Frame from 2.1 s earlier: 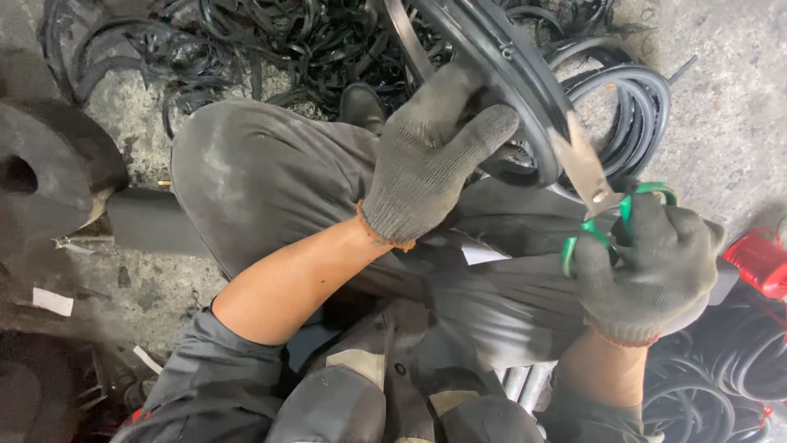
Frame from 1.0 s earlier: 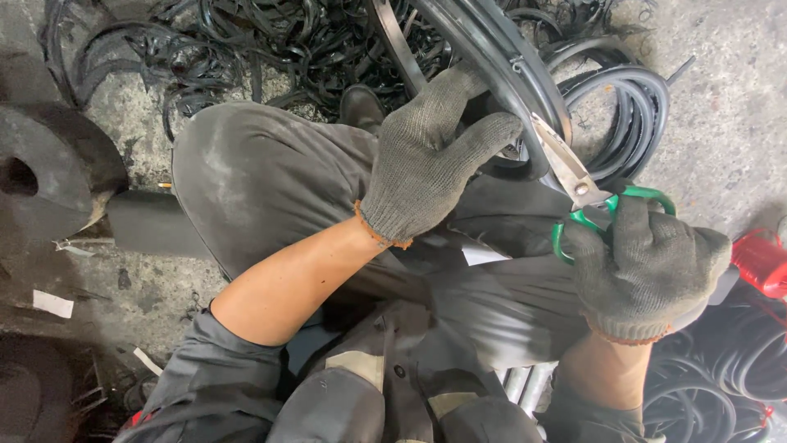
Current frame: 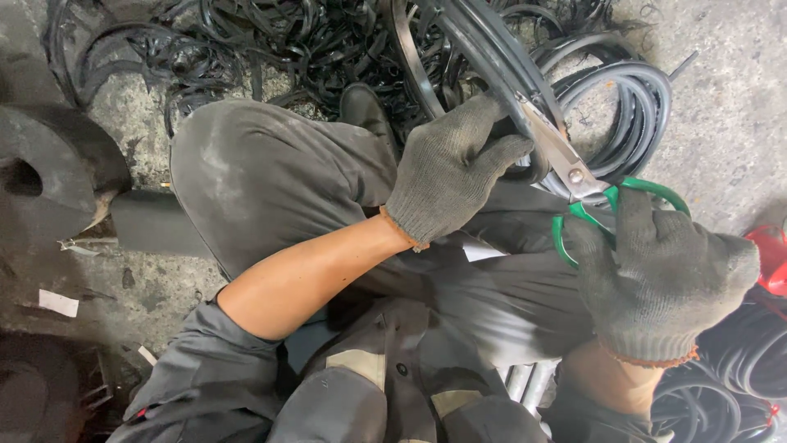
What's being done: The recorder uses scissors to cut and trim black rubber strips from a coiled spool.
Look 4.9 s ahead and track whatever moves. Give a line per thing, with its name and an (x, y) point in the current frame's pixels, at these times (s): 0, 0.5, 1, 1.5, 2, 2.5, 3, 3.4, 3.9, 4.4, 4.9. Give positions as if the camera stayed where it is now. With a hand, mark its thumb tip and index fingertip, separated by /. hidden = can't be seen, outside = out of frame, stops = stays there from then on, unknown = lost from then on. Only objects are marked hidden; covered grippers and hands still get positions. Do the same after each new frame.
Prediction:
green-handled scissors: (578, 178) (654, 167) (657, 165) (580, 177) (577, 176) (580, 173) (592, 184) (580, 179) stops
coil of black rubber strip: (492, 64) (496, 74) (495, 63) (485, 51) (475, 55) (487, 65) (482, 66) (479, 64) (480, 64) (482, 65) (489, 69)
left hand: (525, 144)/(518, 100) (514, 120)/(527, 108) (485, 94)/(502, 71) (475, 92)/(489, 75) (473, 90)/(485, 90) (516, 132)/(519, 102) (490, 99)/(496, 99) (496, 107)/(502, 84) (493, 101)/(496, 97) (507, 113)/(502, 93) (512, 119)/(509, 96)
right hand: (560, 226)/(631, 204) (636, 223)/(655, 207) (609, 214)/(651, 189) (564, 218)/(616, 180) (558, 218)/(620, 183) (558, 214)/(619, 183) (567, 227)/(631, 195) (556, 224)/(621, 192) (559, 226)/(621, 188) (561, 227)/(616, 196) (557, 229)/(622, 198)

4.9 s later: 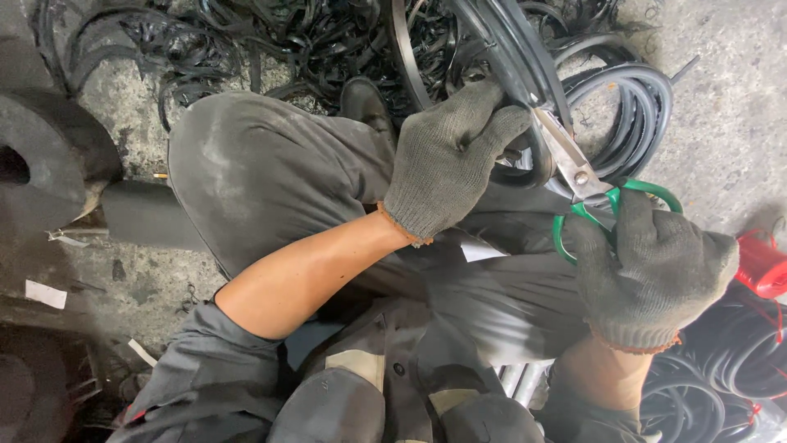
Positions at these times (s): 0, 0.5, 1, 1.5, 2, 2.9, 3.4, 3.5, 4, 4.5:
green-handled scissors: (583, 180) (595, 204) (526, 208) (516, 213) (517, 199) (518, 193) (520, 193) (518, 191) (526, 199) (526, 193)
coil of black rubber strip: (502, 64) (517, 84) (425, 60) (405, 76) (414, 77) (437, 82) (444, 81) (440, 79) (443, 79) (471, 74)
left hand: (524, 117)/(520, 93) (448, 89)/(450, 59) (378, 31)/(403, 5) outside/(413, 6) outside/(425, 15) (356, 18)/(408, 3) (351, 24)/(409, 8) (350, 19)/(409, 2) (356, 5)/outside (406, 39)/(431, 26)
right hand: (559, 229)/(625, 200) (590, 254)/(613, 203) (521, 241)/(538, 203) (504, 238)/(538, 213) (498, 236)/(536, 207) (523, 228)/(517, 200) (505, 226)/(534, 199) (508, 223)/(529, 202) (516, 230)/(535, 211) (511, 224)/(545, 222)

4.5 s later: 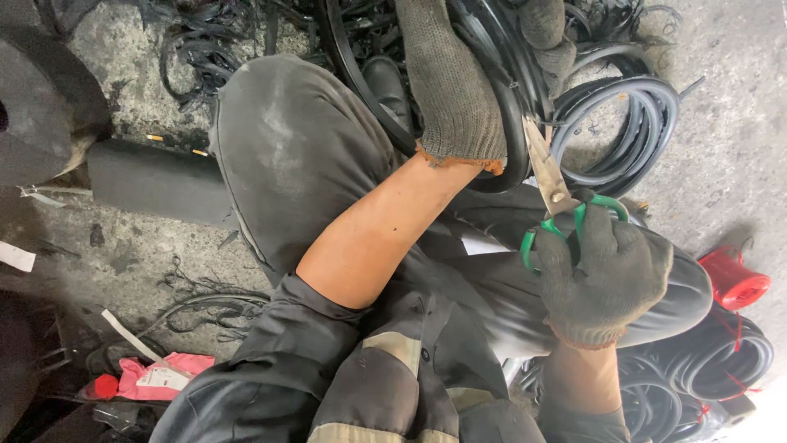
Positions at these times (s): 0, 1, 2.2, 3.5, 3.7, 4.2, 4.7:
green-handled scissors: (557, 198) (560, 187) (551, 180) (561, 192) (560, 195) (566, 185) (595, 177)
coil of black rubber strip: (499, 71) (505, 71) (516, 60) (529, 67) (533, 68) (535, 67) (564, 59)
left hand: (439, 25)/(465, 16) (482, 58)/(486, 41) (491, 34)/(501, 17) (517, 53)/(517, 14) (515, 42)/outside (532, 50)/outside (554, 68)/outside
right hand: (538, 227)/(573, 228) (550, 231)/(578, 218) (534, 218)/(565, 197) (545, 229)/(567, 215) (541, 231)/(568, 226) (547, 225)/(572, 223) (581, 227)/(610, 201)

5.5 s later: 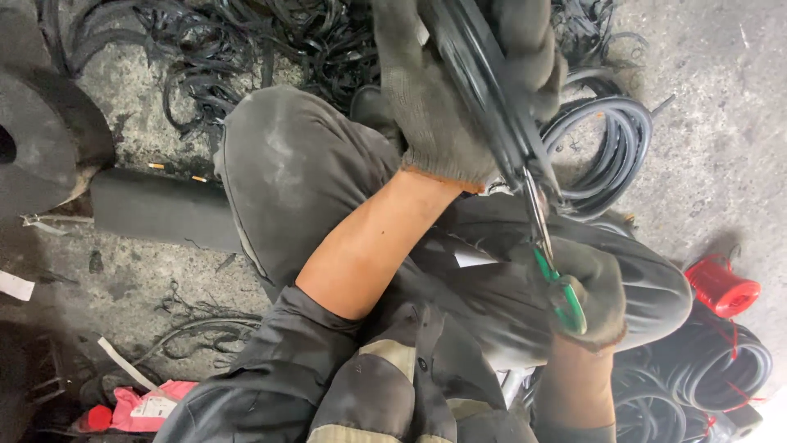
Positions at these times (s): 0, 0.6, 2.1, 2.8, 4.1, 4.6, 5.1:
green-handled scissors: (541, 241) (524, 214) (530, 206) (533, 196) (538, 194) (532, 181) (538, 178)
coil of black rubber strip: (486, 84) (475, 84) (483, 85) (487, 83) (492, 76) (495, 77) (499, 75)
left hand: outside/(476, 55) (391, 12)/(470, 2) (411, 7)/(472, 9) (421, 34)/(454, 22) (460, 50)/(448, 20) (461, 61)/(459, 42) (464, 47)/(462, 25)
right hand: (559, 285)/(533, 269) (505, 243)/(537, 228) (514, 239)/(549, 210) (522, 229)/(552, 224) (524, 232)/(556, 225) (523, 218)/(554, 202) (530, 216)/(557, 208)

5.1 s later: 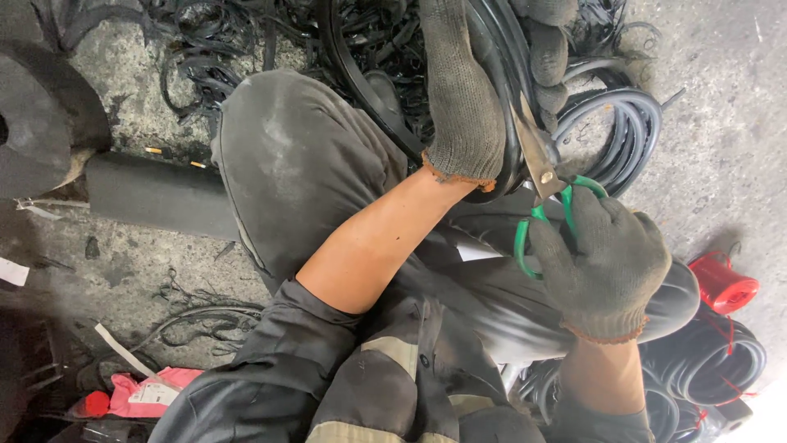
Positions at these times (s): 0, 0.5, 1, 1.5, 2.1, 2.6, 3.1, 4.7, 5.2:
green-handled scissors: (547, 180) (554, 187) (552, 170) (563, 172) (566, 162) (571, 170) (582, 165) hidden hidden
coil of black rubber strip: (508, 71) (514, 71) (516, 66) (526, 62) (539, 54) (551, 57) (555, 58) (471, 84) (492, 73)
left hand: (473, 42)/(471, 19) (469, 37)/(488, 20) (478, 42)/(512, 29) (495, 50)/(523, 29) (498, 62)/(539, 55) (487, 73)/(543, 69) (567, 87)/(569, 49) (491, 37)/(465, 51) (513, 81)/(473, 97)
right hand: (538, 218)/(566, 210) (540, 221)/(566, 203) (540, 209)/(568, 194) (553, 214)/(579, 206) (547, 207)/(586, 193) (556, 208)/(585, 207) (566, 200)/(589, 195) unknown

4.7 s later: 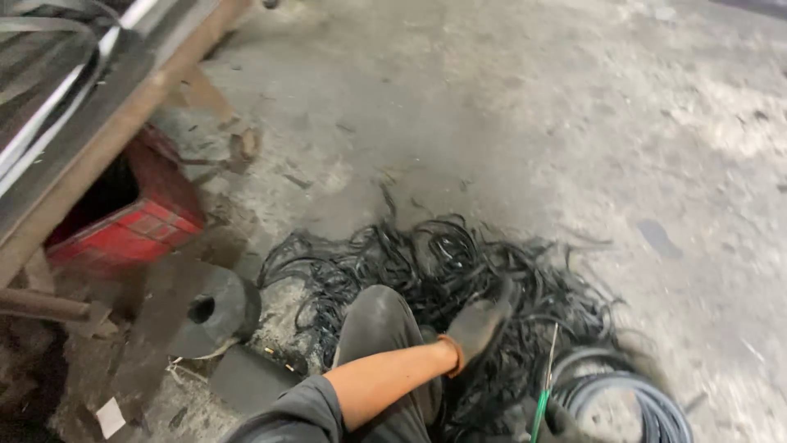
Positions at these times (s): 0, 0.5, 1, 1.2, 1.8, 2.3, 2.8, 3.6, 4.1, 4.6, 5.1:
green-handled scissors: hidden hidden hidden (517, 394) (522, 403) (523, 402) (518, 400) (518, 401) (555, 409) (517, 440) outside
coil of black rubber strip: (498, 330) (515, 331) (517, 354) (502, 361) (506, 368) (504, 369) (502, 365) (498, 371) (526, 342) (514, 332) (514, 343)
left hand: (505, 302)/(497, 314) (526, 335)/(505, 347) (527, 354)/(510, 348) (524, 364)/(510, 348) (524, 360)/(505, 361) (524, 360)/(506, 359) (521, 358)/(499, 356) (519, 356)/(500, 348) (519, 334)/(529, 331) (513, 315)/(523, 313) (511, 300)/(523, 308)

